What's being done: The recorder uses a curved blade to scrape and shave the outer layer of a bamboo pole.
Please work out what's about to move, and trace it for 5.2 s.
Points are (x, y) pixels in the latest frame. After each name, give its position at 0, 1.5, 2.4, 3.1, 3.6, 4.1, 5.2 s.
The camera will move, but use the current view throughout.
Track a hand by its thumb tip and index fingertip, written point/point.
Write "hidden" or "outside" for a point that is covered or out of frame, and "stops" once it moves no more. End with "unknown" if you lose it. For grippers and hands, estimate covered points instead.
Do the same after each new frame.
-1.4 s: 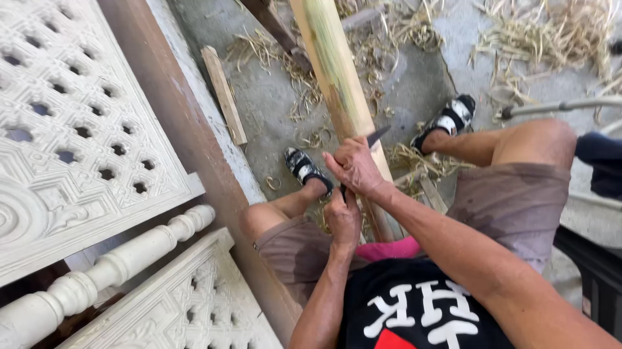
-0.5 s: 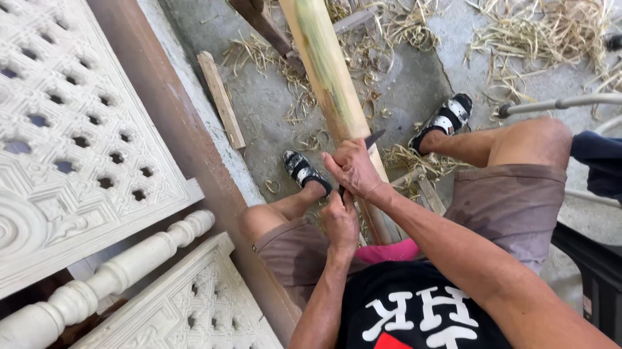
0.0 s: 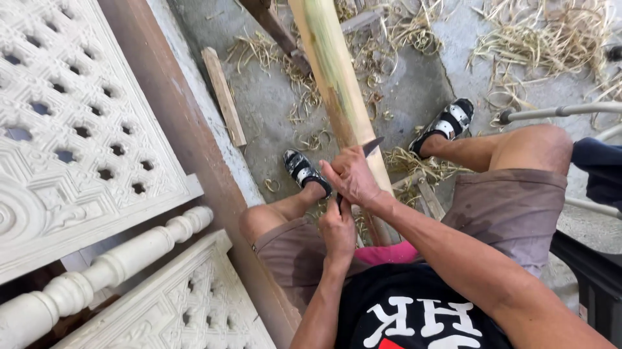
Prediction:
curved steel blade with wooden handle: (360, 158) (353, 178) (360, 162) (352, 168) (354, 181) (354, 175) (355, 171)
left hand: (346, 197)/(345, 204) (340, 217)/(341, 221) (346, 198)/(342, 208) (344, 207)/(342, 207) (368, 189)/(337, 197) (368, 187)/(340, 179) (369, 185)/(339, 178)
right hand: (322, 166)/(338, 177) (316, 190)/(332, 197) (325, 168)/(336, 175) (313, 190)/(328, 192) (407, 148)/(397, 162) (392, 145)/(391, 156) (389, 144)/(389, 154)

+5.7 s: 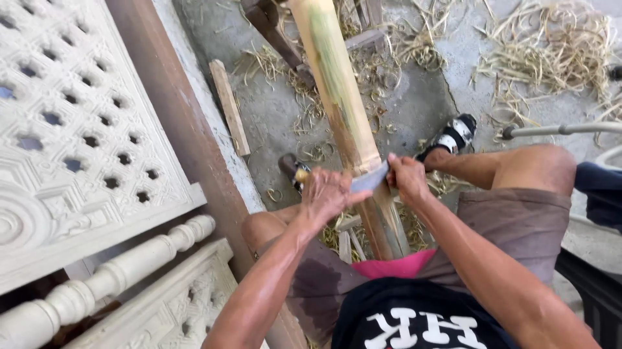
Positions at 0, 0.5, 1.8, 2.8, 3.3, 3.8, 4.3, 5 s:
right hand: (390, 157)/(389, 164) (392, 155)/(391, 165) (389, 158)/(388, 169) (397, 157)/(395, 166) (397, 152)/(396, 163) (399, 151)/(397, 162) (400, 144)/(399, 155) (397, 155)/(396, 163)

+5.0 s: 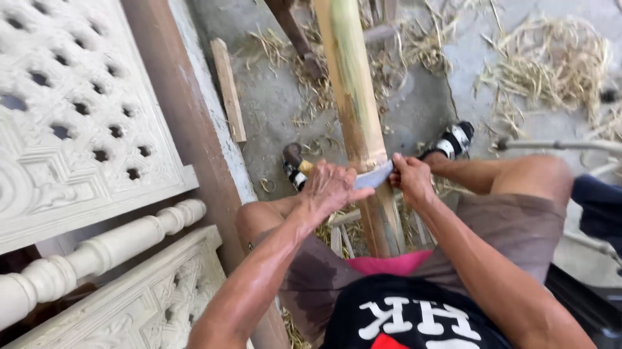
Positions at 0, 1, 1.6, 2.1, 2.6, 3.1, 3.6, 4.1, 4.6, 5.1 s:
curved steel blade with wooden handle: (360, 180) (365, 179) (368, 175) (368, 182) (357, 175) (362, 174) (361, 176) (359, 187) (361, 177) (359, 216)
left hand: (372, 195)/(347, 180) (376, 194)/(347, 188) (380, 191)/(352, 186) (377, 196)/(350, 190) (356, 185)/(346, 186) (363, 184)/(356, 194) (362, 190)/(354, 202) (360, 199)/(354, 210) (363, 190)/(356, 203) (356, 242)/(358, 250)
right hand: (395, 155)/(393, 163) (397, 153)/(395, 162) (395, 151)/(395, 160) (397, 152)/(397, 161) (405, 148)/(403, 158) (390, 144)/(391, 145) (386, 146)/(387, 148) (390, 158)/(392, 163) (385, 147)/(386, 150) (404, 188)/(404, 191)

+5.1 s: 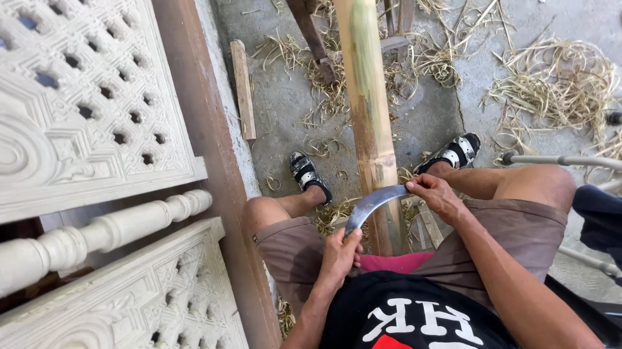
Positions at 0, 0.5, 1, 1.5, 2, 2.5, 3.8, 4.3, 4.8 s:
curved steel blade with wooden handle: (363, 207) (362, 137) (358, 70) (373, 135) (362, 143) (361, 89) (383, 190) (381, 153) (381, 166)
left hand: (359, 232)/(361, 239) (350, 143)/(344, 154) (350, 76)/(336, 88) (362, 144)/(348, 152) (349, 149)/(339, 158) (349, 99)/(337, 108) (377, 200)/(360, 204) (372, 162)/(356, 166) (372, 175)/(356, 179)
right hand: (409, 185)/(409, 188) (394, 133)/(401, 135) (379, 71)/(391, 76) (393, 134)/(411, 141) (388, 149)/(402, 152) (384, 89)/(401, 94) (406, 192)/(423, 193) (398, 155)/(417, 155) (402, 168)/(416, 172)

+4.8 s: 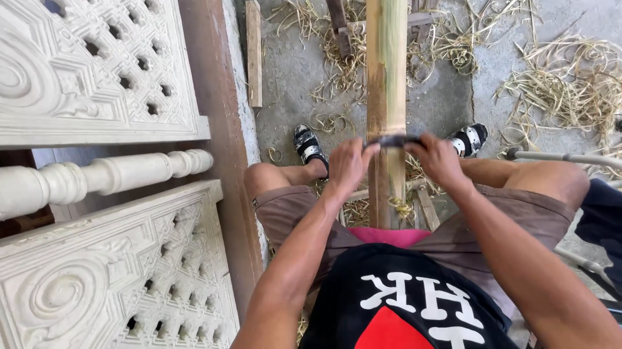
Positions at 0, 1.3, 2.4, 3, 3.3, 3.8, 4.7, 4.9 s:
curved steel blade with wooden handle: (388, 142) (377, 184) (382, 137) (375, 135) (378, 62) (377, 112) (376, 98) (376, 44)
left hand: (379, 148)/(361, 152) (370, 194)/(355, 199) (372, 141)/(359, 148) (363, 139)/(349, 144) (367, 68)/(355, 76) (363, 115)/(350, 122) (364, 104)/(351, 113) (364, 51)/(349, 63)
right hand: (408, 146)/(420, 152) (398, 196)/(410, 198) (407, 141)/(422, 147) (399, 143)/(411, 146) (399, 61)/(411, 69) (400, 113)/(416, 121) (398, 100)/(412, 106) (397, 47)/(412, 53)

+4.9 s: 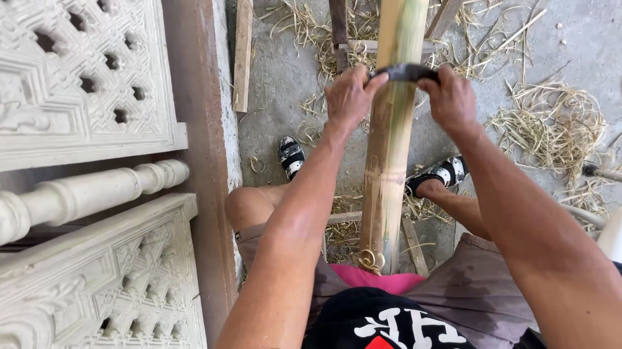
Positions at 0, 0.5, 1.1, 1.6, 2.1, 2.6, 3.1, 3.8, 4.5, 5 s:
curved steel blade with wooden handle: (398, 73) (401, 108) (397, 200) (395, 176) (383, 247) (390, 195) (395, 191) (390, 197) (375, 238) (266, 210)
bamboo pole: (395, 97) (395, 97) (395, 97) (395, 97) (395, 97) (395, 97) (395, 97) (395, 97) (395, 97) (411, 56)
left hand: (386, 78)/(366, 88) (389, 116)/(368, 122) (388, 209)/(367, 210) (383, 183)/(363, 187) (375, 258)/(355, 249) (377, 201)/(358, 200) (382, 203)/(361, 204) (377, 208)/(358, 206) (363, 255)/(346, 255) (296, 249)/(281, 250)
right hand: (422, 79)/(435, 87) (423, 114)/(438, 120) (419, 206)/(432, 211) (417, 180)/(432, 184) (406, 263)/(420, 262) (416, 199)/(427, 203) (420, 197)/(426, 199) (415, 205)/(426, 206) (411, 248)/(414, 240) (375, 245)/(401, 228)

